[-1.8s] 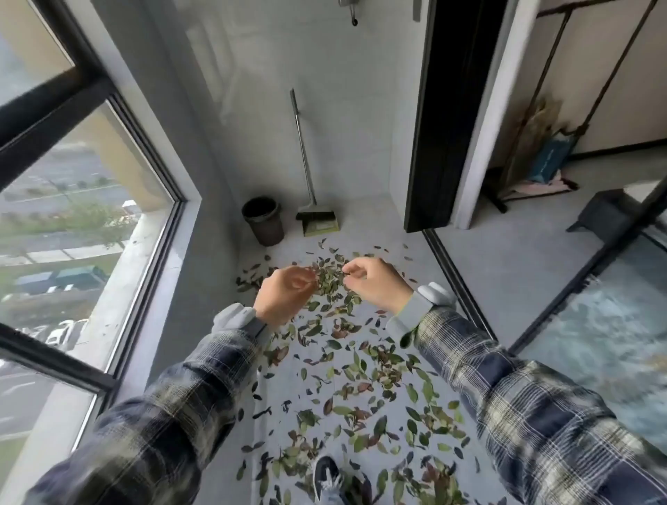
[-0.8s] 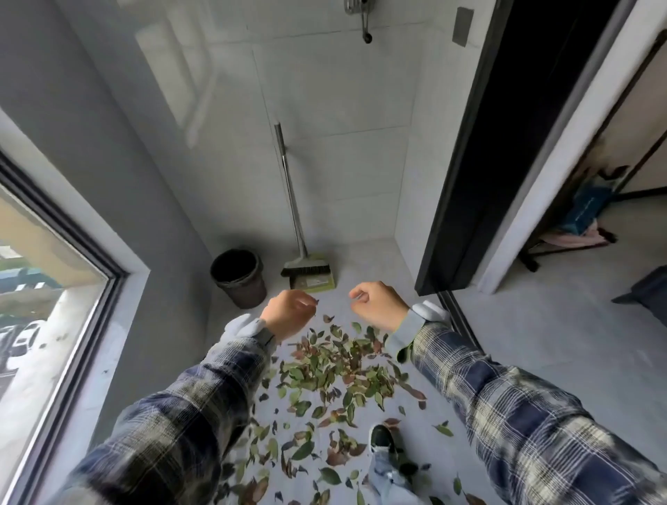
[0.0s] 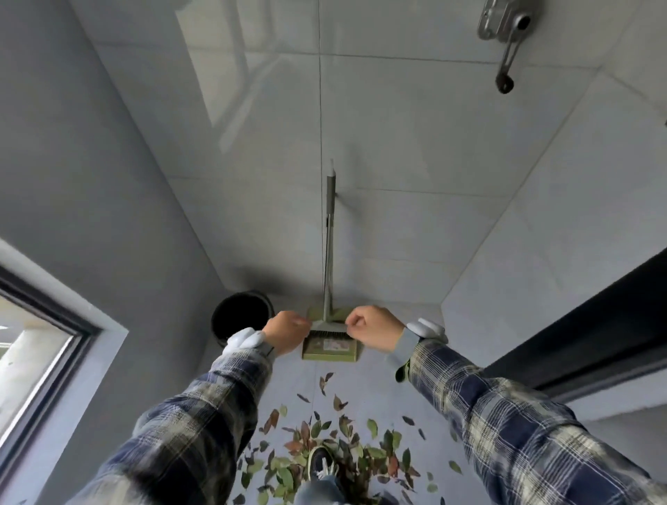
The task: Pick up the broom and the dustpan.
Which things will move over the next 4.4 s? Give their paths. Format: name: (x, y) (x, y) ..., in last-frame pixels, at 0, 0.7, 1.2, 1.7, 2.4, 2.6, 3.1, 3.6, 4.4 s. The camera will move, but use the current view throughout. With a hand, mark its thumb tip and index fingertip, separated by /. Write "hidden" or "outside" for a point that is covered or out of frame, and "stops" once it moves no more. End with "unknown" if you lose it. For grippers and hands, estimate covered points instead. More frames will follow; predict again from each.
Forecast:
grey long-handled broom: (328, 271) (328, 271) (326, 274) (329, 276) (332, 285) (333, 282) (335, 278) (350, 298) (389, 290)
green long-handled dustpan: (330, 342) (330, 342) (335, 241) (335, 239) (334, 238) (333, 236) (335, 245) (333, 250) (339, 251)
left hand: (306, 326)/(309, 334) (307, 221)/(315, 221) (321, 205)/(324, 198) (324, 208)/(325, 210) (331, 203)/(336, 206) (329, 206)/(338, 206) (328, 212)/(340, 208) (324, 221)/(340, 207) (329, 222)/(333, 217)
right hand: (349, 328)/(349, 328) (343, 202)/(338, 205) (325, 188)/(333, 170) (328, 162)/(329, 175) (335, 175)/(339, 182) (337, 177)/(342, 183) (338, 183)/(332, 190) (362, 210)/(362, 212) (387, 219)/(390, 211)

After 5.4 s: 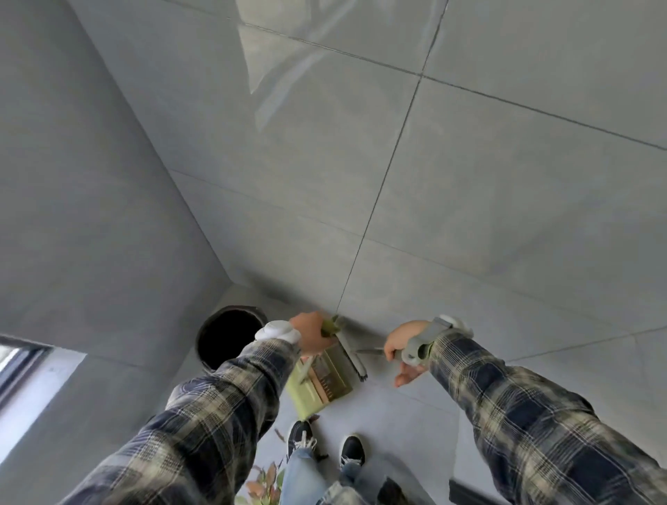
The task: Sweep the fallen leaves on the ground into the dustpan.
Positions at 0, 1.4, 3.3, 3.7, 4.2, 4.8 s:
grey long-handled broom: (368, 353) outside outside outside outside outside
green long-handled dustpan: (317, 379) outside outside outside outside outside
left hand: (336, 339)/(325, 344) outside outside outside outside outside
right hand: (377, 368)/(386, 358) outside outside outside outside outside

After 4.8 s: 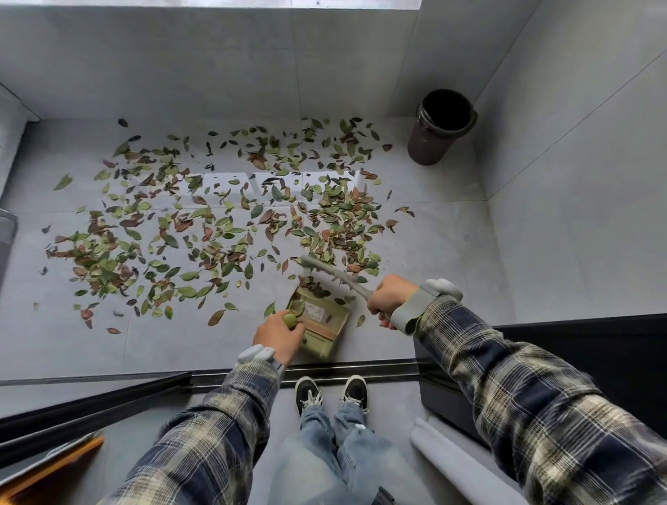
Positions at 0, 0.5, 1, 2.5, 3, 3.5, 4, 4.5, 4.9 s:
grey long-handled broom: (344, 278) (331, 308) (347, 277) (348, 300) (383, 292) (362, 298) (392, 299) (354, 296) (345, 269)
bunch of green and brown leaves: (340, 245) (340, 251) (344, 242) (345, 242) (345, 242) (340, 245) (335, 246) (333, 249) (331, 257)
left hand: (302, 322)/(299, 320) (299, 325)/(297, 322) (297, 332)/(296, 332) (305, 323)/(304, 324) (307, 330)/(304, 328) (311, 334)/(313, 327) (307, 333)/(305, 327) (301, 337)/(298, 331) (301, 336)/(298, 327)
right hand: (372, 311)/(374, 305) (368, 333)/(371, 335) (373, 321)/(375, 318) (386, 321)/(386, 321) (412, 331)/(410, 331) (389, 326)/(386, 327) (405, 342)/(405, 340) (379, 327)/(376, 328) (374, 321)/(375, 319)

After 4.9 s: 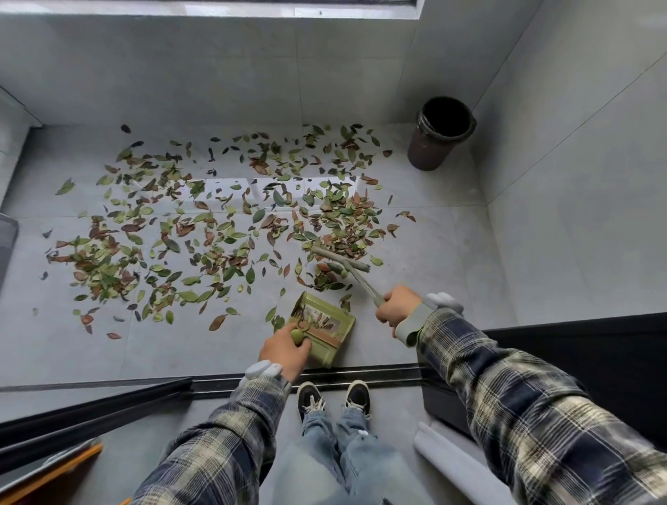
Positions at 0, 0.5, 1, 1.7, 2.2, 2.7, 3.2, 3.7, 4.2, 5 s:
grey long-handled broom: (352, 271) (342, 308) (344, 263) (381, 251) (362, 251) (358, 236) (355, 262) (356, 230) (358, 247) (354, 257)
green long-handled dustpan: (320, 329) (316, 325) (318, 311) (356, 286) (341, 281) stops
bunch of green and brown leaves: (333, 260) (329, 254) (333, 250) (378, 224) (353, 224) (349, 237) (345, 255) (342, 249) (343, 258) (339, 263)
left hand: (308, 337)/(305, 328) (310, 328)/(307, 326) (312, 323)/(307, 323) (334, 295)/(330, 303) (327, 298)/(322, 304) (325, 293)/(320, 294) (326, 290)/(321, 291) (327, 287)/(321, 286) stops
right hand: (382, 322)/(382, 321) (390, 326)/(391, 328) (377, 304)/(379, 305) (411, 263)/(417, 265) (394, 280)/(395, 282) (393, 261)/(393, 262) (399, 271)/(403, 274) (390, 266)/(391, 269) (398, 249)/(402, 252) (401, 255)/(404, 258)

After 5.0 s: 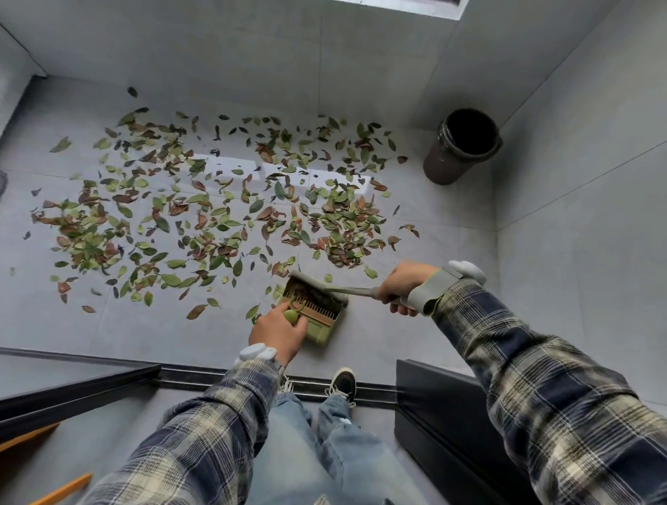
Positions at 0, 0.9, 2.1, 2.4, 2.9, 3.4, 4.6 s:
grey long-handled broom: (333, 291) (337, 280) (342, 250) (338, 271) (345, 252) (337, 283) (345, 260)
right hand: (386, 298)/(389, 301) (386, 290)/(387, 291) (372, 285)/(374, 284) (370, 312)/(370, 314) (376, 284)/(377, 284) (380, 295)/(383, 297) (368, 303)/(371, 301)

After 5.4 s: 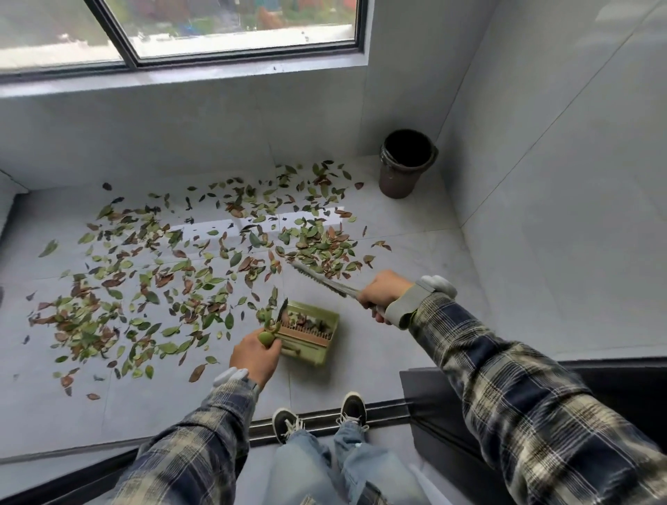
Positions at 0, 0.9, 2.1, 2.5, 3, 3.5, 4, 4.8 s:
grey long-handled broom: (331, 284) (344, 240) (328, 222) (321, 242) (322, 228) (325, 231) (325, 228) (318, 245)
green long-handled dustpan: (305, 332) (309, 271) (306, 261) (302, 260) (305, 262) (303, 262) (306, 264) (307, 268)
bunch of green and brown leaves: (307, 323) (313, 263) (309, 246) (303, 247) (307, 244) (306, 251) stops
left hand: (280, 336)/(277, 342) (293, 280)/(289, 282) (297, 271)/(293, 269) (293, 272)/(289, 270) (295, 272)/(289, 269) (294, 273)/(291, 272) (295, 273)/(292, 270) (296, 271)/(291, 266)
right hand: (368, 304)/(370, 306) (366, 270)/(369, 273) (354, 249)/(358, 252) (349, 270)/(352, 271) (356, 246)/(359, 251) (347, 265)/(352, 267) (362, 241)/(366, 244) (351, 251)/(354, 246)

